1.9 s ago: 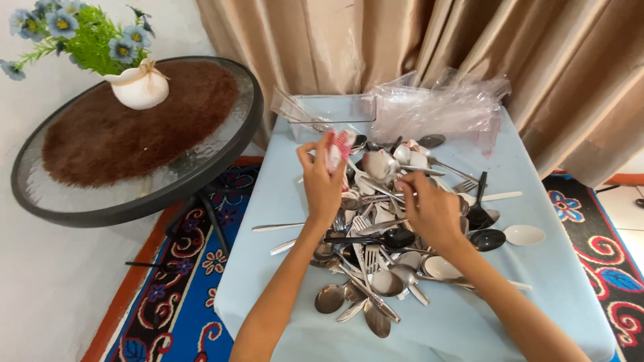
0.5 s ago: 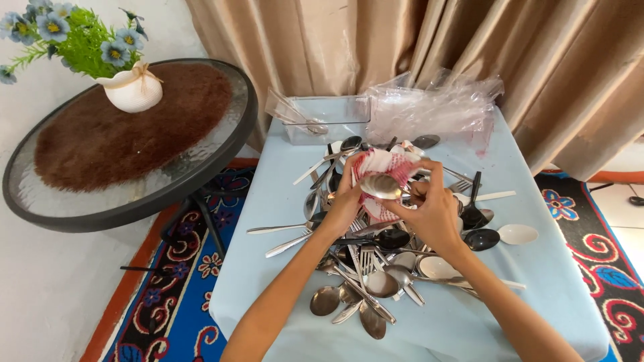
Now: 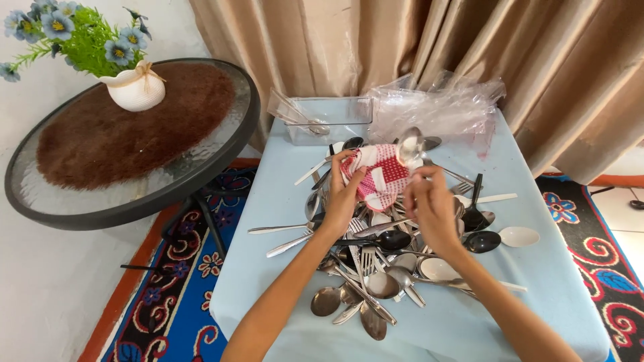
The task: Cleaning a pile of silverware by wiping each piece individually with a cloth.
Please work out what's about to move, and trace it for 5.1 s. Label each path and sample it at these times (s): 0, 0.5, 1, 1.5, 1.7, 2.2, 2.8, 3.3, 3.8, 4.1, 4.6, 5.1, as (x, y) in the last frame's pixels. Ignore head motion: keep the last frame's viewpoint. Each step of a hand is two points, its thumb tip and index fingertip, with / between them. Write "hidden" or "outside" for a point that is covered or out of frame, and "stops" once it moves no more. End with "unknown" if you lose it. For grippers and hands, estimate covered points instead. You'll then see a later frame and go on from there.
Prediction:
red and white checkered cloth: (378, 176) (389, 187) (391, 199) (384, 197) (389, 204) (395, 204) (380, 179) (381, 194) (360, 176) (369, 180) (359, 172) (375, 193)
steel spoon: (414, 171) (403, 166) (394, 170) (393, 170) (406, 178) (416, 169) (432, 162) (393, 189) (402, 171) (397, 179) (396, 175) (379, 174)
left hand: (363, 169)/(356, 155) (388, 192)/(380, 172) (393, 196)/(391, 174) (385, 187)/(386, 174) (396, 198)/(395, 183) (401, 198)/(401, 187) (354, 161)/(367, 156) (391, 189)/(380, 160) (373, 181)/(367, 162) (375, 180)/(380, 167) (368, 176)/(361, 157) (386, 177)/(372, 166)
right hand: (417, 181)/(414, 176) (403, 185)/(406, 185) (401, 199)/(402, 191) (420, 173)/(410, 159) (407, 176)/(391, 175) (407, 164)/(389, 173) (451, 166)/(428, 182) (391, 204)/(392, 224) (416, 180)/(434, 193) (398, 188)/(415, 191) (403, 184)/(416, 192) (393, 201)/(394, 199)

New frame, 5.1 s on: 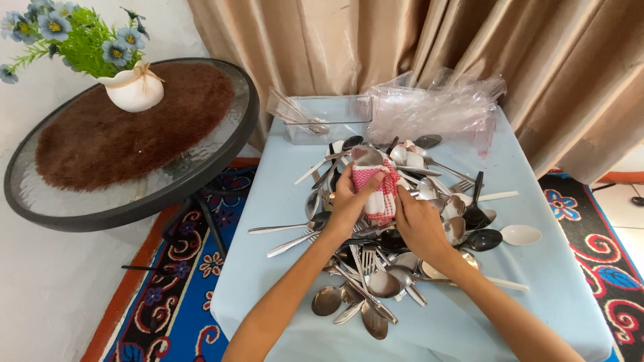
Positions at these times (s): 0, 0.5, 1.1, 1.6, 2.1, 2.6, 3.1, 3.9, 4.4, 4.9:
red and white checkered cloth: (376, 191) (345, 167) (347, 171) (342, 169) (345, 169) (359, 184) (345, 164) (346, 170) (368, 191) (344, 165)
steel spoon: (380, 172) (379, 185) (379, 189) (391, 195) (381, 190) (380, 187) (388, 168) (378, 189) (379, 178) (388, 170)
left hand: (387, 175)/(373, 164) (356, 157)/(335, 142) (359, 164)/(341, 143) (370, 177)/(381, 168) (355, 157)/(336, 141) (368, 168)/(349, 154) (350, 170)/(348, 152) (357, 160)/(339, 147) (379, 173)/(364, 161) (351, 167)/(347, 153)
right hand: (395, 200)/(395, 197) (387, 199)/(393, 214) (386, 202)/(394, 213) (405, 193)/(408, 196) (390, 201)/(393, 205) (386, 200)/(392, 210) (410, 186)/(418, 192) (384, 206)/(389, 206) (390, 204)/(393, 196) (404, 185)/(415, 193)

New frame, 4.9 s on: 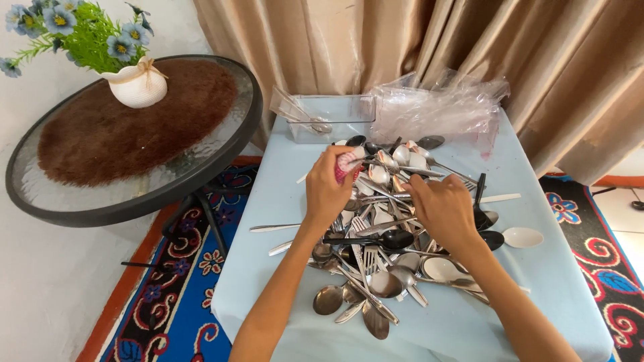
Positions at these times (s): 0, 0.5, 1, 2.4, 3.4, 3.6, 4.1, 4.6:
red and white checkered cloth: (347, 165) (346, 167) (364, 171) (399, 214) (395, 214) (399, 212) (422, 184) (424, 175)
steel spoon: (390, 170) (400, 174) (404, 161) (388, 201) (375, 175) (367, 170) (331, 155) (406, 183)
left hand: (354, 167)/(350, 152) (371, 176)/(378, 175) (354, 155)/(346, 145) (379, 172)/(386, 170) (362, 158)/(372, 168) (350, 146)/(367, 154) (331, 151)/(344, 162) (405, 208)/(401, 222)
right hand: (406, 186)/(417, 194) (408, 187)/(412, 197) (416, 181)/(412, 199) (407, 192)/(394, 191) (385, 208)/(389, 203) (389, 209)/(394, 201) (425, 172)/(420, 177) (429, 176)/(414, 166)

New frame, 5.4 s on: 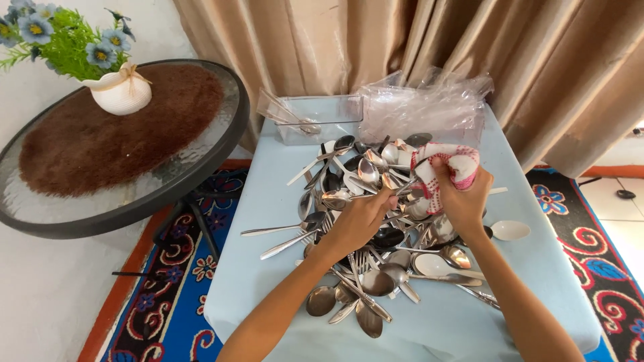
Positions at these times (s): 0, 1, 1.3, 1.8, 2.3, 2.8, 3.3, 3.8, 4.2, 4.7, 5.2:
red and white checkered cloth: (446, 171) (405, 189) (453, 166) (422, 178) (459, 163) (447, 164) (409, 189) (454, 167) (423, 182) (401, 195) (406, 211)
steel spoon: (404, 188) (382, 196) (399, 182) (405, 180) (405, 182) (406, 187) (387, 198) (407, 188) (409, 182) (396, 172) (412, 176)
left hand: (390, 203)/(393, 205) (372, 196)/(377, 192) (380, 197)/(385, 196) (389, 201)/(392, 205) (390, 202)/(392, 207) (394, 201)/(396, 211) (376, 201)/(378, 196) (393, 206)/(395, 212) (399, 200)/(395, 192) (391, 192)/(391, 172) (388, 209)/(391, 204)
right hand: (435, 161)/(444, 174) (405, 183)/(401, 174) (424, 165)/(430, 154) (408, 168)/(413, 169) (433, 158)/(456, 152) (415, 165)/(440, 153) (416, 183)/(412, 179) (430, 162)/(448, 152) (413, 166)/(416, 169) (401, 183)/(407, 159) (431, 157)/(431, 160)

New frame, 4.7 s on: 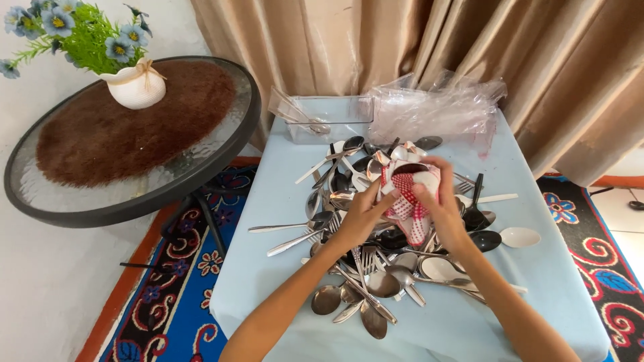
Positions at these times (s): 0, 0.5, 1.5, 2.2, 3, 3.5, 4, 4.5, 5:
red and white checkered cloth: (411, 198) (415, 214) (399, 189) (395, 194) (383, 172) (379, 183) (371, 178) (370, 184) (346, 164)
steel spoon: (406, 175) (422, 180) (511, 170) (429, 181) (409, 190) (406, 194) (405, 179) (398, 193) (381, 190)
left hand: (400, 195)/(400, 174) (397, 212)/(399, 206) (381, 189)/(383, 178) (379, 186)/(378, 171) (360, 164)/(377, 155) (401, 204)/(377, 158) (370, 186)/(368, 168) (379, 179)/(389, 175) (362, 168)/(338, 151)
right hand: (412, 186)/(417, 162) (442, 161)/(441, 163) (547, 143)/(528, 151) (412, 189)/(419, 175) (401, 194)/(410, 186) (393, 208)/(408, 186) (413, 190)/(417, 187) (398, 195)/(402, 196) (392, 200)/(392, 204)

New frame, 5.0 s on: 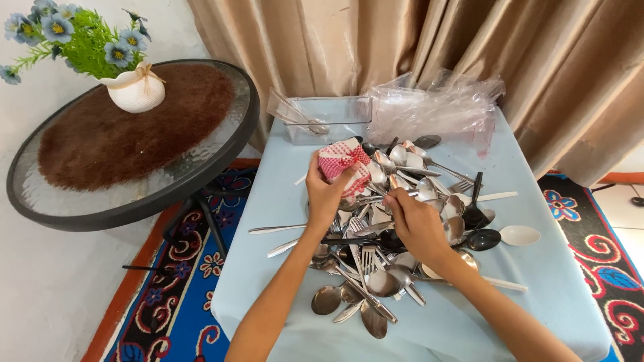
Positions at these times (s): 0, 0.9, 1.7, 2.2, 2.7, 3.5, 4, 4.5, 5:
red and white checkered cloth: (345, 165) (357, 170) (352, 166) (366, 179) (364, 177) (348, 170) (355, 181) (354, 179) (336, 163)
steel spoon: (380, 190) (395, 174) (394, 183) (391, 191) (403, 181) (387, 185) (386, 179) (394, 195) (418, 186)
left hand: (361, 168)/(337, 151) (365, 179)/(355, 157) (363, 176)/(345, 150) (378, 183)/(358, 162) (362, 181)/(362, 168) (366, 173)/(345, 155) (376, 182)/(354, 161) (372, 181)/(380, 176) (355, 164)/(321, 139)
right hand: (391, 200)/(391, 204) (411, 186)/(416, 189) (406, 189)/(409, 194) (394, 199)/(396, 211) (408, 187)/(415, 189) (398, 194)/(403, 199) (399, 194)/(404, 201) (400, 191)/(408, 196) (430, 179)/(427, 187)

